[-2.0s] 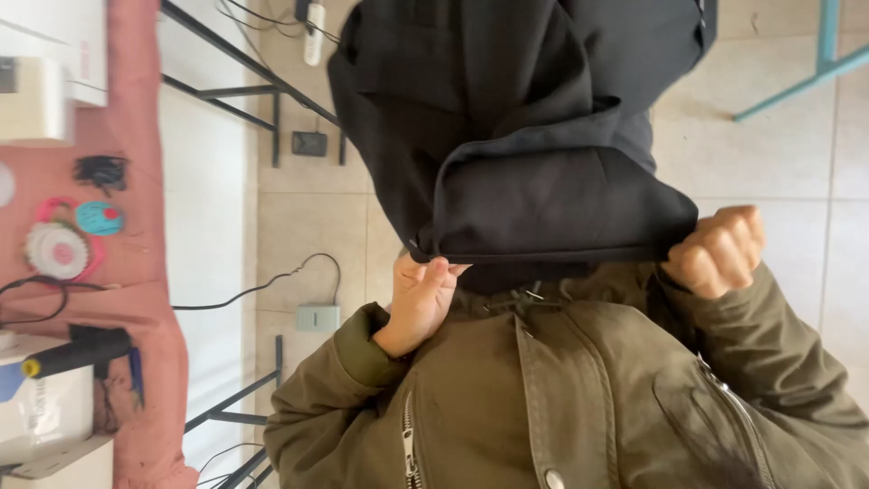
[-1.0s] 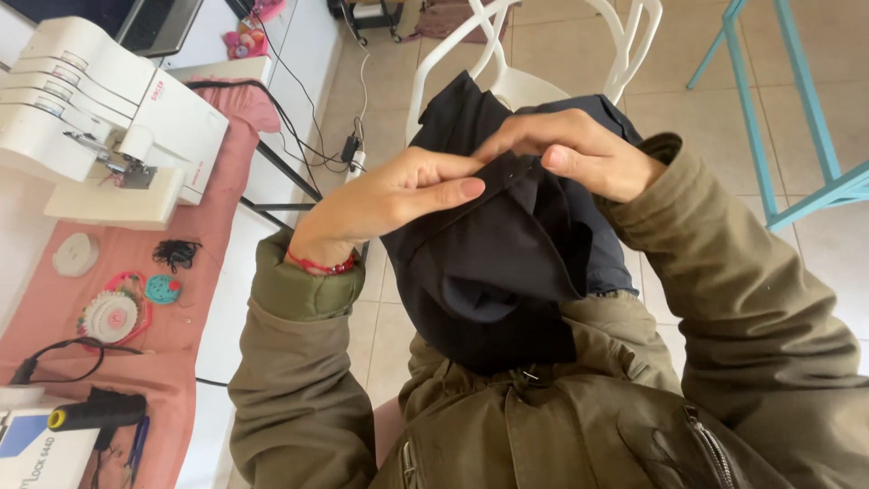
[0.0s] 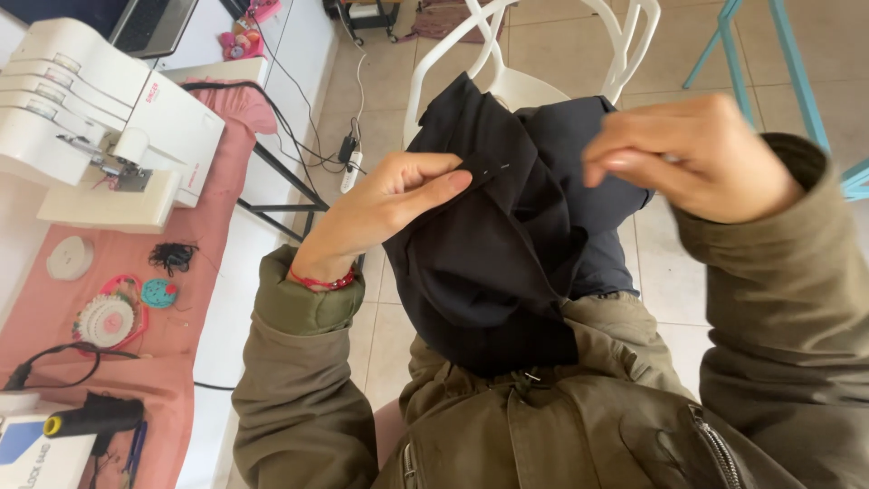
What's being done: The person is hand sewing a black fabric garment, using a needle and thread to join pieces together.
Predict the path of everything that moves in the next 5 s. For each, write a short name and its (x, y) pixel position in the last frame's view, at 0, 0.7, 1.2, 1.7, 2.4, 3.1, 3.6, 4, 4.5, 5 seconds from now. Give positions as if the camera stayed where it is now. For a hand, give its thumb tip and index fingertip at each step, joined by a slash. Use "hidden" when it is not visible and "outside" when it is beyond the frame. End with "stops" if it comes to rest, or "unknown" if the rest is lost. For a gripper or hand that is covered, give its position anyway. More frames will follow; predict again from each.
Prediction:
black fabric garment: (486, 234) (485, 236) (482, 234) (490, 271) (506, 274) (533, 227) (536, 223) (544, 225) (534, 227) (523, 223)
sewing needle with black thread: (585, 168) (732, 142) hidden hidden hidden (669, 62) hidden hidden hidden (612, 111)
left hand: (467, 180)/(444, 207) (479, 192)/(438, 215) (475, 188)/(439, 214) (571, 228)/(537, 224) (573, 232)/(521, 196) (475, 233)/(447, 247) (458, 216)/(450, 242) (421, 189)/(419, 242) (408, 169)/(408, 233) (406, 171)/(408, 223)
right hand: (603, 166)/(591, 168) (775, 127)/(746, 142) unknown

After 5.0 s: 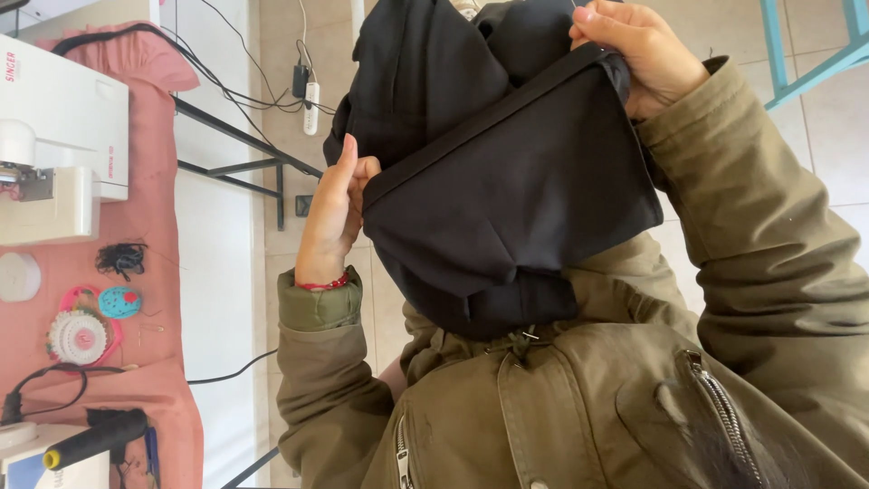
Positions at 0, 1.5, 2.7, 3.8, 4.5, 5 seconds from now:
black fabric garment: (489, 170) (513, 198) (513, 201) (509, 203) (506, 203) (509, 128)
sewing needle with black thread: (574, 5) hidden (580, 161) (595, 158) (591, 149) hidden
left hand: (342, 137)/(362, 195) (560, 124)/(493, 171) (550, 151)/(530, 178) (548, 156)/(536, 176) (544, 155)/(529, 178) (550, 200)/(558, 183)
right hand: (588, 12)/(585, 25) (680, 100)/(667, 98) (595, 172)/(601, 160) (613, 144)/(620, 145) (606, 133)/(612, 131) (606, 184)/(595, 164)

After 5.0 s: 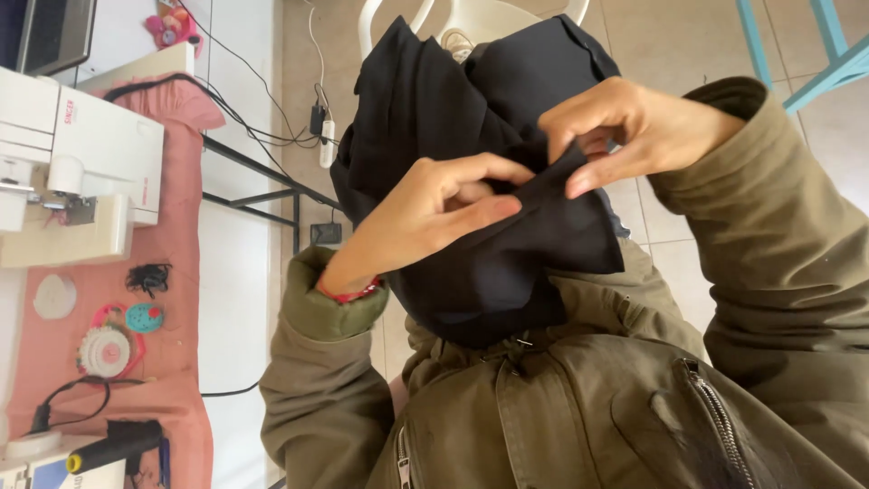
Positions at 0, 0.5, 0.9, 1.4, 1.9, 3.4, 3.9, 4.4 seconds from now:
black fabric garment: (475, 149) (485, 191) (485, 194) (471, 198) (476, 196) (432, 115) (457, 131) (480, 143)
left hand: (513, 210)/(523, 195) (410, 305)/(400, 289) (376, 266)/(371, 263) (364, 235)/(372, 253) (355, 214)/(352, 250) (378, 133)/(340, 171) (545, 237)/(537, 195) (454, 155)/(515, 128)
right hand: (569, 194)/(560, 176) (642, 121)/(639, 112) (628, 111)/(626, 103) (603, 89)/(611, 91) (559, 103)/(565, 102) unknown

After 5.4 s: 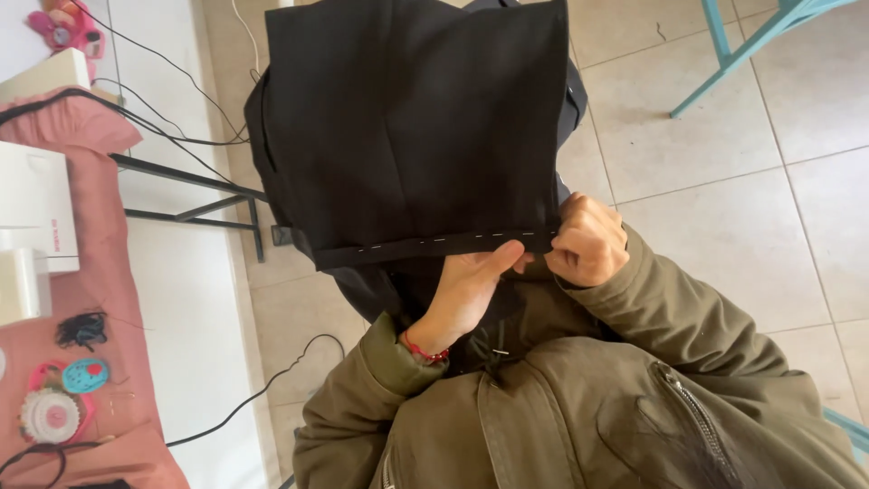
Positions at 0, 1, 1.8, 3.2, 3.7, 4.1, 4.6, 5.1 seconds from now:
sewing needle with black thread: hidden hidden (540, 222) (630, 219) (630, 219) (630, 219) (630, 220) (594, 233)
left hand: (516, 256)/(520, 247) (512, 226)/(519, 209) (543, 251)/(533, 224) (526, 245)/(514, 219) (534, 267)/(527, 247) (538, 279)/(526, 243) (521, 268)/(527, 254) (475, 255)/(509, 258)

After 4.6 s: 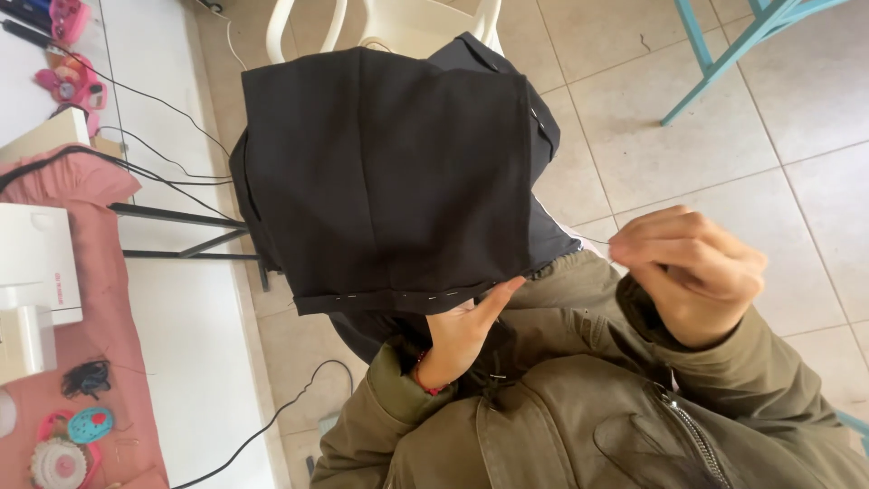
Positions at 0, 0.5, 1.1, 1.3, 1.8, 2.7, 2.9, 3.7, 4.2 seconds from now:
sewing needle with black thread: (607, 243) (573, 259) (532, 278) (549, 269) (541, 272) (540, 265) (539, 266) (539, 275) (536, 275)
left hand: (510, 293)/(514, 279) (468, 278)/(501, 279) (526, 286)/(517, 272) (525, 292)/(519, 279) (524, 294)/(522, 279) (511, 309)/(523, 294) (513, 309)/(524, 293) (522, 303)/(528, 287) (519, 303)/(524, 286)
right hand: (628, 247)/(638, 252) (646, 276)/(649, 277) (549, 269)/(545, 262) (571, 263)/(563, 259) (562, 268)/(554, 261) (555, 266)/(544, 263) (553, 266)/(543, 263) (549, 273)/(544, 266) (543, 283)/(553, 277)

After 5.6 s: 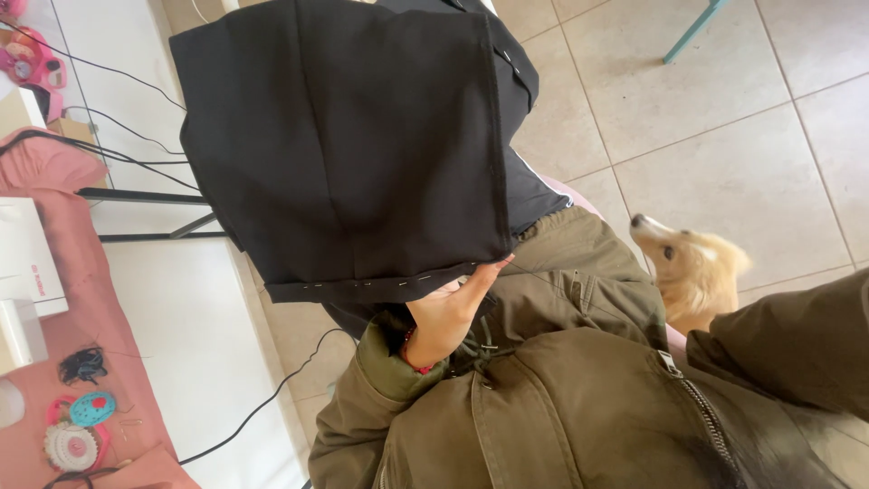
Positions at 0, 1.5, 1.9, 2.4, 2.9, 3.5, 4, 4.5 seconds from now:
black fabric garment: (356, 152) (352, 164) (350, 166) (353, 165) (353, 170) (359, 169) (361, 169) (368, 166)
left hand: (494, 267)/(493, 258) (495, 264)/(482, 237) (502, 266)/(484, 232) (496, 270)/(485, 241) (489, 284)/(484, 258) (487, 277)/(483, 254) (490, 286)/(487, 265) (495, 275)/(491, 251)

